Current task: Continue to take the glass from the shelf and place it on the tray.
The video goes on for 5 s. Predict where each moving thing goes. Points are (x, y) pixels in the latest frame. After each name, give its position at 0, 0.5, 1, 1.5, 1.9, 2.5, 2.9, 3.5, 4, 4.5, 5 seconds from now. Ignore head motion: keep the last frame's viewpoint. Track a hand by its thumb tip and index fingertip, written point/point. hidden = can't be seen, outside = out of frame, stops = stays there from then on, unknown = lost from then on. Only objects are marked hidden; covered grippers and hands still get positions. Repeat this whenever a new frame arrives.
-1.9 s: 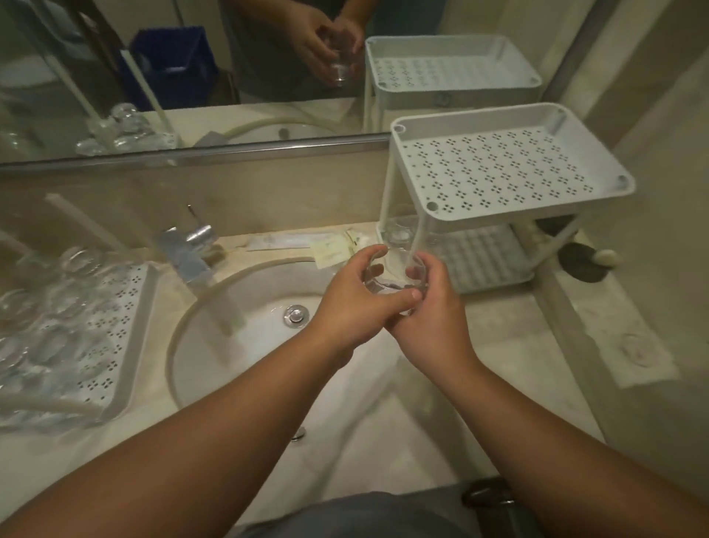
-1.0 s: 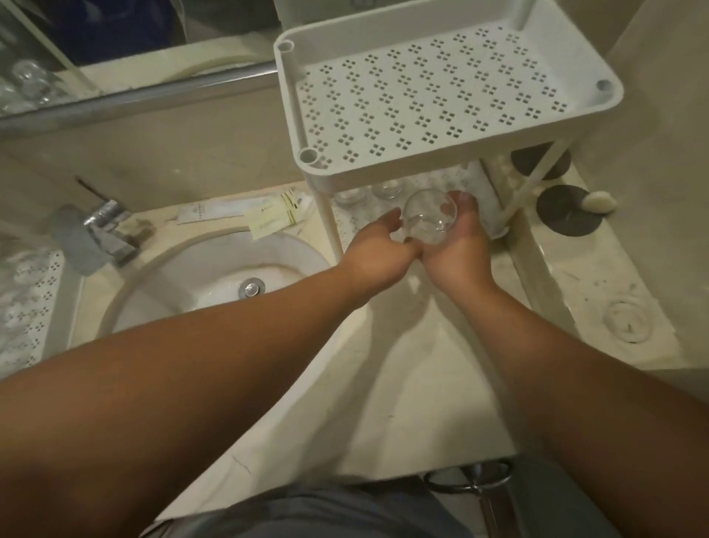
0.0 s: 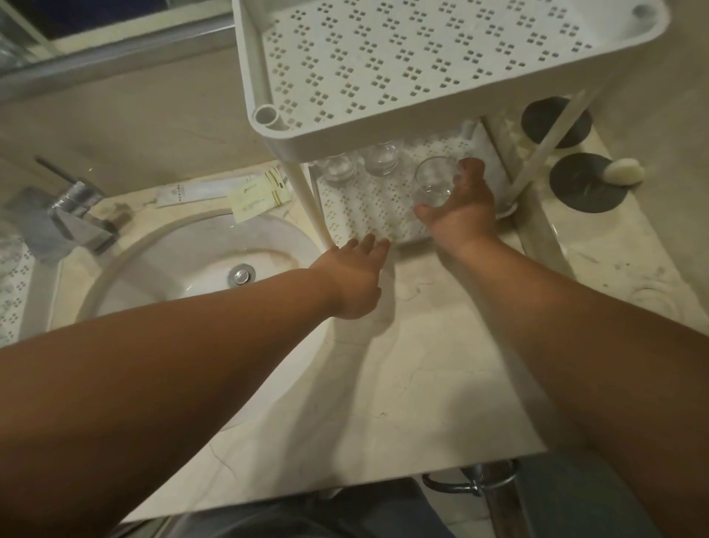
clear drinking glass: (438, 181) (424, 157) (432, 154) (430, 153) (424, 151) stops
left hand: (375, 285)/(384, 232) (366, 287)/(385, 233) (363, 287)/(385, 232) (361, 289)/(385, 233) (363, 289)/(385, 234) (368, 282)/(386, 230) (348, 279)/(359, 244) (173, 304)/(176, 276) outside outside outside
right hand: (415, 201)/(457, 165) (401, 176)/(443, 134) (411, 164)/(456, 133) (411, 168)/(455, 134) (405, 178)/(456, 126) (410, 179)/(449, 132) (400, 210)/(426, 167) (257, 310)/(254, 276) outside outside outside

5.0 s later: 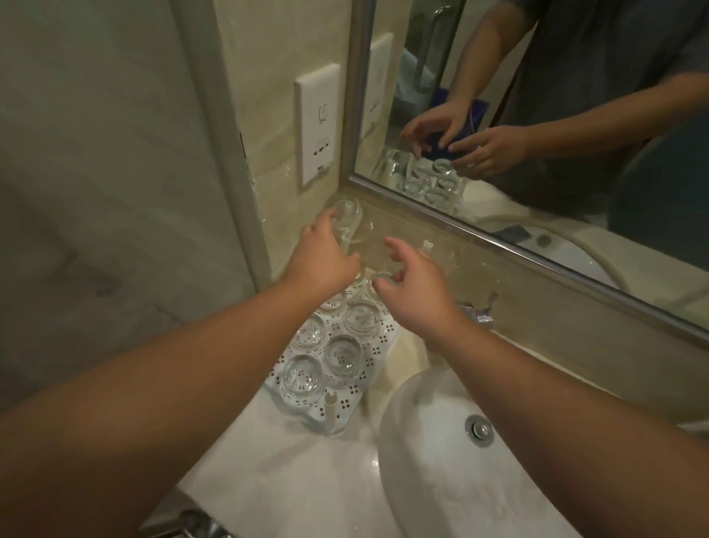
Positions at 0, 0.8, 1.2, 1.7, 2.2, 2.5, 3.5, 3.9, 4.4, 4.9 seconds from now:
clear drinking glass: (346, 220) (344, 213) (344, 206) (375, 226) (434, 338) (433, 354) (516, 394) (608, 461) outside outside
left hand: (356, 254)/(332, 208) (365, 223)/(346, 210) (369, 215)/(338, 190) (407, 248)/(380, 195) (450, 378)/(440, 293) (441, 400)/(434, 311) (513, 445)/(500, 344) (582, 497)/(594, 404) outside outside
right hand: (375, 274)/(385, 233) (382, 269)/(390, 240) (382, 278)/(389, 244) (395, 284)/(393, 291) (479, 316)/(387, 324) (469, 320)/(392, 325) (472, 424)/(520, 362) (561, 485)/(625, 418) outside outside

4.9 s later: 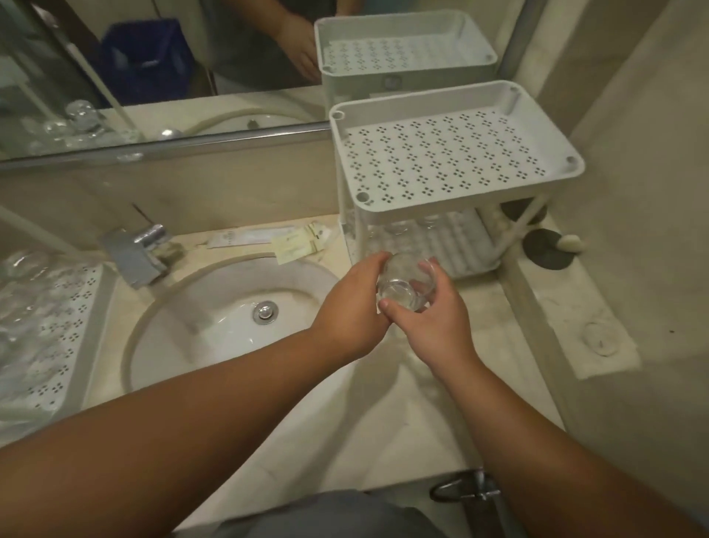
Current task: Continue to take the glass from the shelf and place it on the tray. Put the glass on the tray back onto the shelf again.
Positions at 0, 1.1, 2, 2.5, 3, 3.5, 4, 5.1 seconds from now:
clear drinking glass: (404, 284) (448, 239) (455, 237) (458, 236) (459, 230) (460, 224) stops
left hand: (394, 303)/(390, 255) (442, 267)/(434, 231) unknown
right hand: (378, 301)/(422, 254) (430, 249)/(461, 226) unknown

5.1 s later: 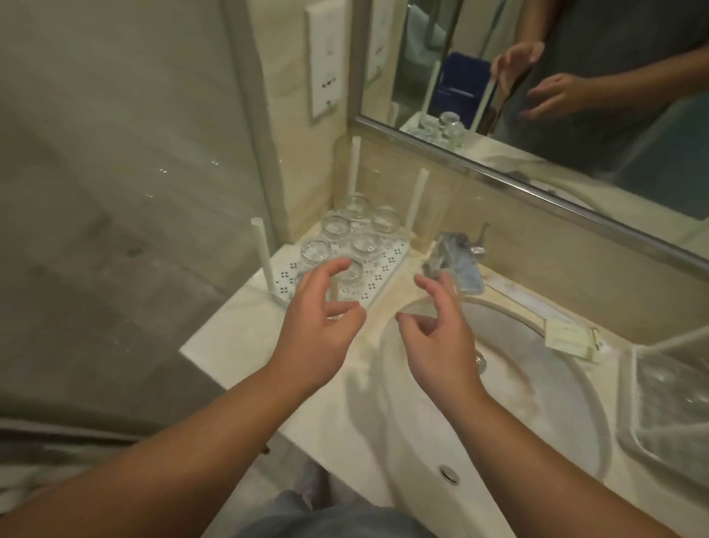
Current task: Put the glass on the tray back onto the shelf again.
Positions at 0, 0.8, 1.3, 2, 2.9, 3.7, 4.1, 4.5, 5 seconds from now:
clear drinking glass: hidden (312, 287) (314, 287) (305, 230) (382, 219) (402, 254) (416, 260) (437, 268) (513, 320)
left hand: (362, 307)/(355, 260) (327, 299)/(297, 268) (329, 298)/(307, 270) (327, 243)/(305, 212) (403, 234)/(390, 189) (415, 284)/(406, 225) (423, 306)/(410, 226) (442, 317)/(430, 247) (508, 364)/(505, 293)
right hand: (404, 316)/(408, 280) (362, 293)/(345, 272) (371, 299)/(358, 277) (371, 290)/(364, 274) (417, 222)/(359, 225) (430, 237)/(417, 236) (408, 244)/(439, 213) (402, 278)/(456, 216) (487, 329)/(534, 282)

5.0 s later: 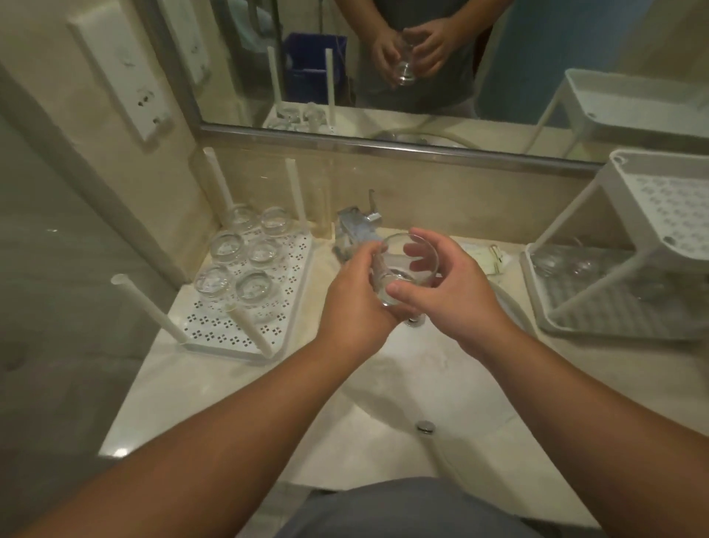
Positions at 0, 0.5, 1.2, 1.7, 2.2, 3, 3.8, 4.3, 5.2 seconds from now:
clear drinking glass: (404, 270) (493, 295) (573, 316) (595, 305) (567, 299) (551, 289) (550, 285) stops
left hand: (418, 310)/(391, 248) (529, 339)/(520, 272) (613, 348)/(581, 291) (618, 336)/(590, 290) (618, 343)/(586, 309) (604, 343)/(580, 320) (585, 329)/(578, 319) (566, 323)/(550, 313) (413, 309)/(397, 279)
right hand: (383, 289)/(406, 229) (499, 309)/(526, 262) (600, 328)/(618, 287) (607, 309)/(629, 280) (582, 300)/(599, 273) (564, 293)/(582, 274) (557, 284)/(569, 278) (575, 296)/(597, 272) (439, 322)/(450, 297)

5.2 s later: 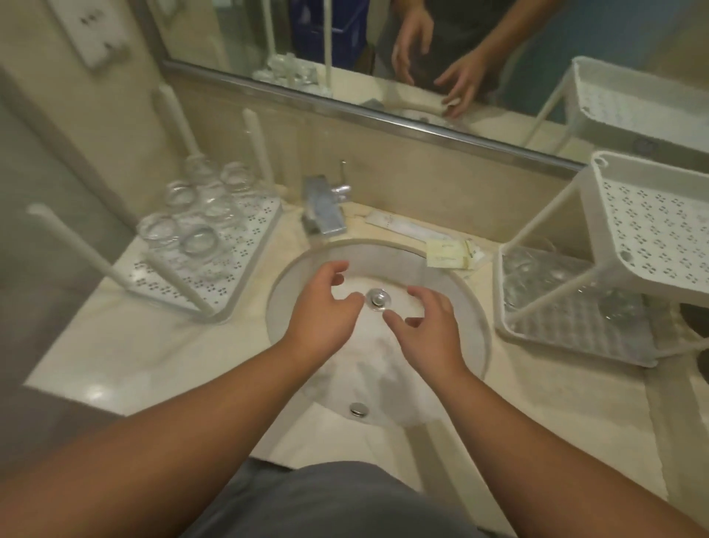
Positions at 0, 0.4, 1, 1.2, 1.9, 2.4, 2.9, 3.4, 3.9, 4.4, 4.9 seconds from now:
clear drinking glass: (201, 243) (201, 243) (203, 245) (204, 246) (209, 240) (174, 177) (135, 174) (139, 172) (162, 155) (328, 217) (492, 298)
left hand: (355, 292)/(347, 258) (243, 207)/(238, 166) (154, 224)/(162, 224) (157, 229)/(164, 234) (161, 246)/(175, 250) (138, 206)/(162, 224) (83, 129)/(167, 172) (92, 121)/(151, 157) (150, 165)/(150, 117) (324, 236)/(323, 180) (506, 315)/(497, 261)
right hand: (385, 310)/(404, 287) (273, 266)/(293, 229) (193, 252)/(193, 216) (192, 256)/(187, 217) (184, 258)/(191, 222) (145, 191)/(149, 144) (96, 200)/(79, 134) (89, 127)/(142, 102) (101, 195)/(166, 109) (301, 238)/(342, 169) (467, 318)/(512, 259)

